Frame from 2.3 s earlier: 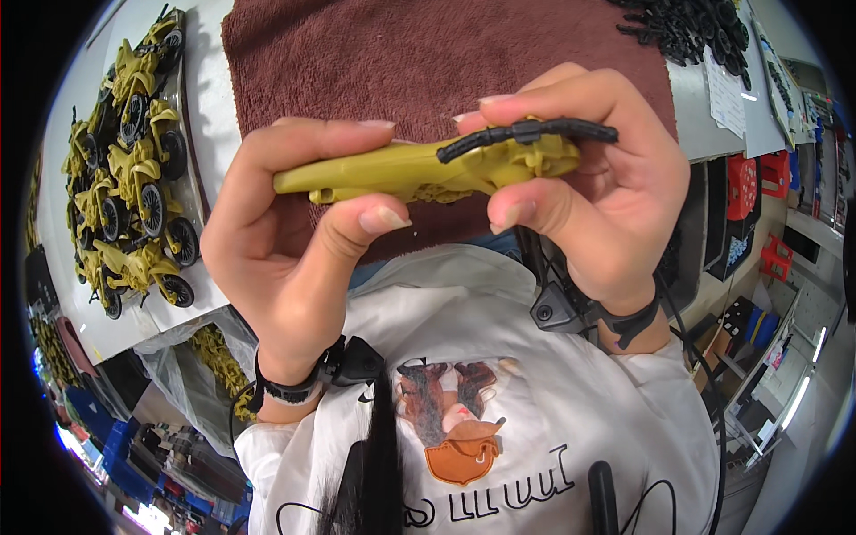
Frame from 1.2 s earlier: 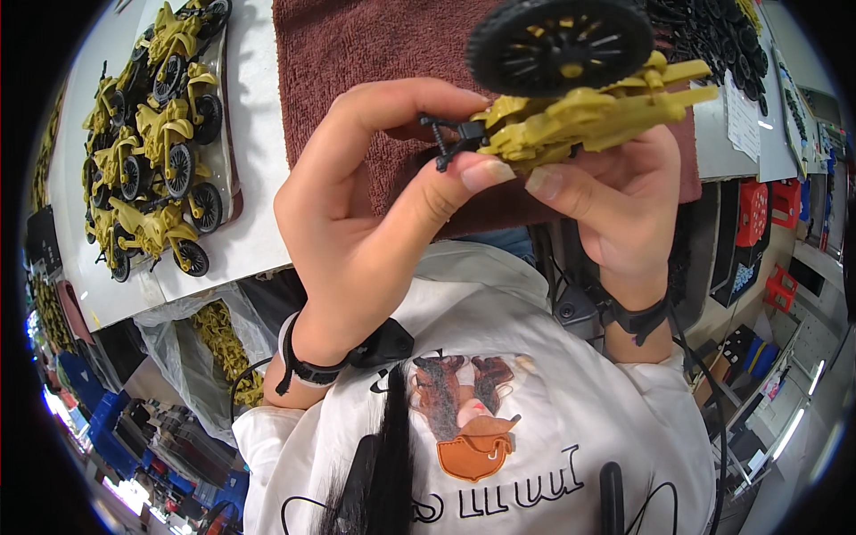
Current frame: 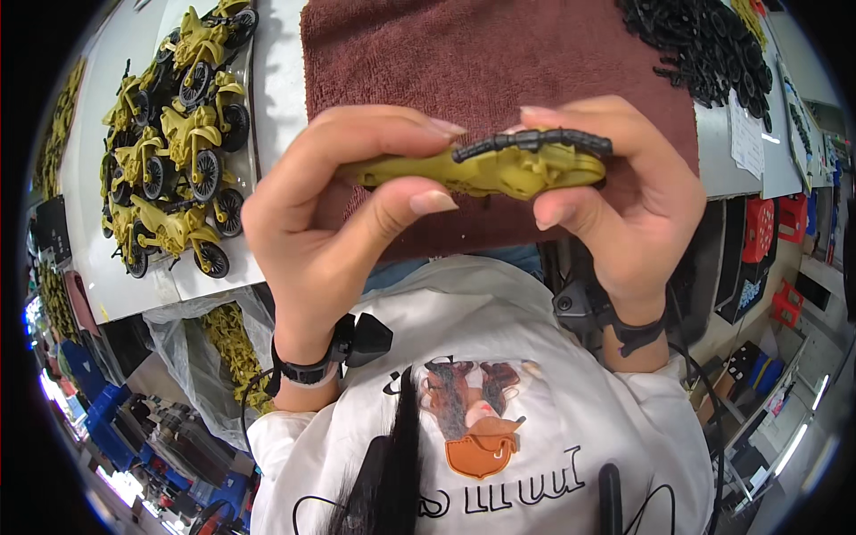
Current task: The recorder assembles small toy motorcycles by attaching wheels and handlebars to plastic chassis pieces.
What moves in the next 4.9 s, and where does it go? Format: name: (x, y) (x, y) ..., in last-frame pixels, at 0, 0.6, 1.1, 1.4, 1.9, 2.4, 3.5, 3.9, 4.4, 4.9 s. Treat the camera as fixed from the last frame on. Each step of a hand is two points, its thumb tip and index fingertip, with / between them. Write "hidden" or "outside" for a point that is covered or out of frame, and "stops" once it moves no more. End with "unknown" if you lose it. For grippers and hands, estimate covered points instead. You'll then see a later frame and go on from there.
yellow toy motorcycle: (484, 169) (86, 156) (161, 128) (157, 122) stops
yellow chassis half: hidden hidden hidden hidden hidden hidden (567, 120) (693, 98) (493, 44) (388, 94)
yellow chassis half: hidden hidden hidden hidden hidden hidden (537, 142) (308, 95) (387, 151) (402, 173)
left hand: (449, 210)/(429, 143) (91, 177)/(91, 156) (140, 126)/(143, 102) unknown
right hand: (519, 223)/(539, 113) (578, 147)/(578, 103) (587, 139)/(592, 115) (608, 124)/(615, 99) (606, 93)/(608, 77) (620, 94)/(624, 78) (560, 206)/(597, 176) (708, 124)/(726, 126) (534, 52)/(535, 33) (449, 108)/(437, 94)

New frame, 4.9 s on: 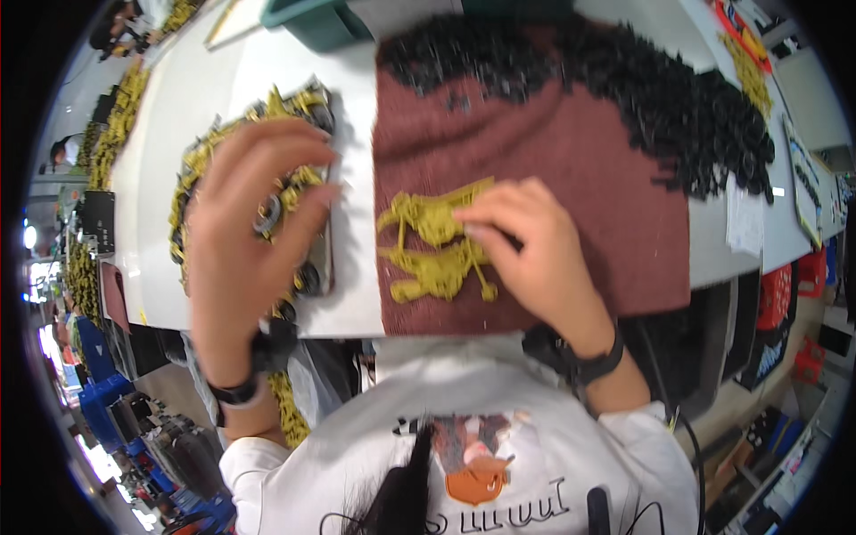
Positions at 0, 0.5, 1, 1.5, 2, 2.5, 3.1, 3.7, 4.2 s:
yellow chassis half: hidden outside outside outside (550, 231) (361, 206) (501, 219) (522, 215) (522, 215)
yellow chassis half: hidden outside outside outside (638, 242) (642, 353) (550, 280) (553, 271) (576, 251)
left hand: (333, 187)/(324, 155) outside outside outside (587, 304)/(556, 163) (250, 188)/(368, 154) (488, 221)/(493, 190) (460, 193)/(475, 146) outside
right hand: (479, 227)/(471, 216) (497, 224)/(490, 212) (494, 232)/(488, 221) (540, 239)/(535, 226) (506, 323)/(544, 232) (606, 340)/(628, 322) (578, 278)/(589, 268) (573, 283)/(580, 271) (602, 254)/(604, 244)

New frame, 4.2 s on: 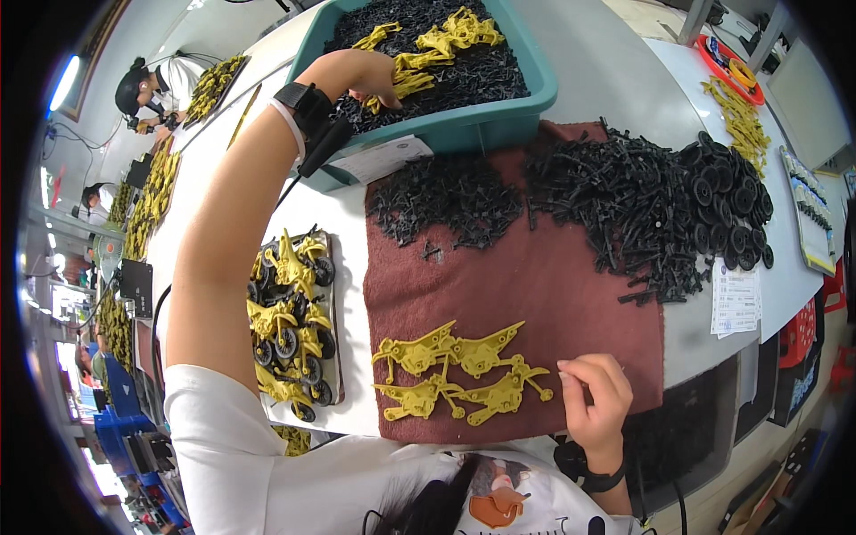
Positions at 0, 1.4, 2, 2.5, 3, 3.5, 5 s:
yellow chassis half: (417, 353) (417, 353) (417, 353) (409, 346) (403, 341) (389, 341) (401, 349)
yellow chassis half: (420, 397) (420, 397) (420, 397) (401, 391) (385, 386) (372, 383) (395, 388)
yellow chassis half: (479, 353) (479, 353) (479, 353) (479, 353) (470, 346) (462, 340) (462, 354)
yellow chassis half: (503, 393) (503, 393) (503, 393) (503, 393) (505, 386) (480, 389) hidden
yellow chassis half: (385, 94) (517, 423) (620, 325) (566, 322) (573, 327) (568, 325) (550, 336)
yellow chassis half: (380, 99) (508, 443) (398, 447) (500, 397) (589, 379) (551, 388) (546, 381)
left hand: (395, 109)/(384, 83) (496, 487)/(521, 421) (386, 478)/(413, 419) (485, 406)/(497, 357) (515, 401)/(517, 330) (492, 413)/(493, 338) outside/(504, 426)
right hand: (568, 373)/(567, 367) (519, 468)/(532, 461) (637, 364)/(643, 355) (575, 378)/(578, 345) (612, 374)/(625, 351) (547, 396)/(568, 330) (485, 515)/(508, 488)

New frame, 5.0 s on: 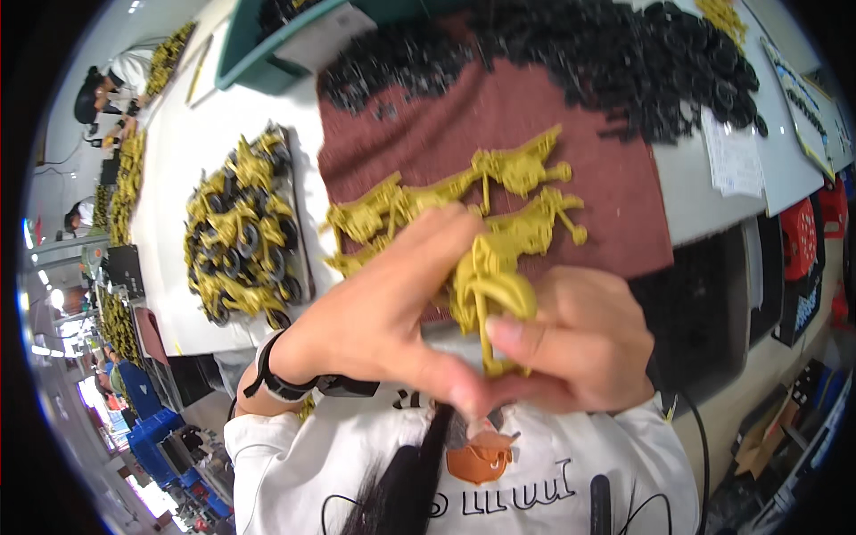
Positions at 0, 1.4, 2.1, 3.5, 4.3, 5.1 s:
yellow chassis half: (473, 288) (553, 261) (609, 154) (602, 165) stops
yellow chassis half: (498, 294) (604, 215) (618, 212) stops
small yellow plastic part: hidden hidden hidden hidden outside (338, 5)
left hand: (443, 457)/(480, 270) (526, 287)/(535, 218) (526, 248)/(525, 171) (431, 304)/(439, 301) (433, 305)/(441, 298) (435, 316)/(443, 291)
right hand: (469, 393)/(487, 333) (592, 263)/(599, 222) (635, 154)/(629, 131) (722, 39)/(722, 27) outside outside

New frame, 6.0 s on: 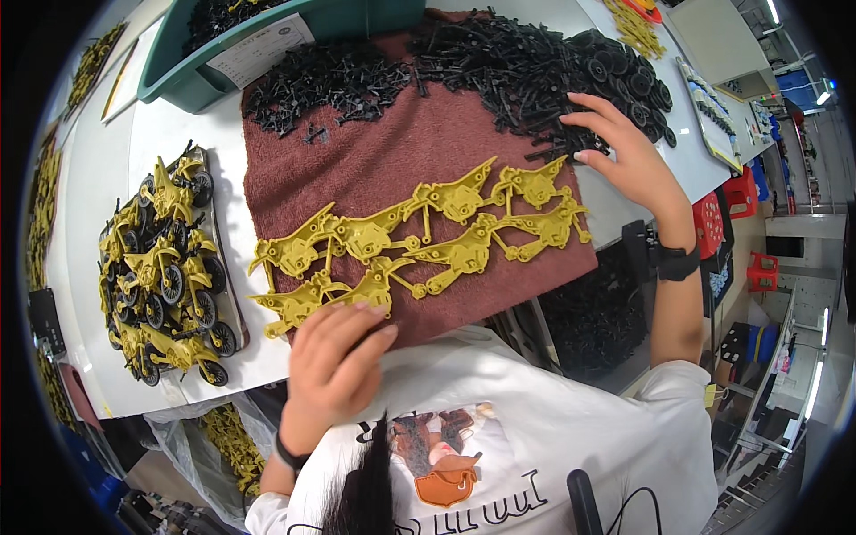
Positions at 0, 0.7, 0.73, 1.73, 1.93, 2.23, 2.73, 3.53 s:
black toy wheels: hidden (622, 93) (620, 92) (622, 87) (625, 86) (663, 94) (649, 116) (636, 121)
left hand: (363, 347)/(382, 329) (414, 117)/(415, 103) (432, 124)/(432, 112) (382, 365)/(395, 350) (379, 355)/(388, 339) stops
right hand: (587, 154)/(572, 120) (618, 110)/(619, 87) (618, 108)/(619, 85) (611, 101)/(615, 80) (613, 100)/(616, 80) (646, 105)/(645, 87) (648, 120)/(644, 102) (636, 113)/(640, 102)

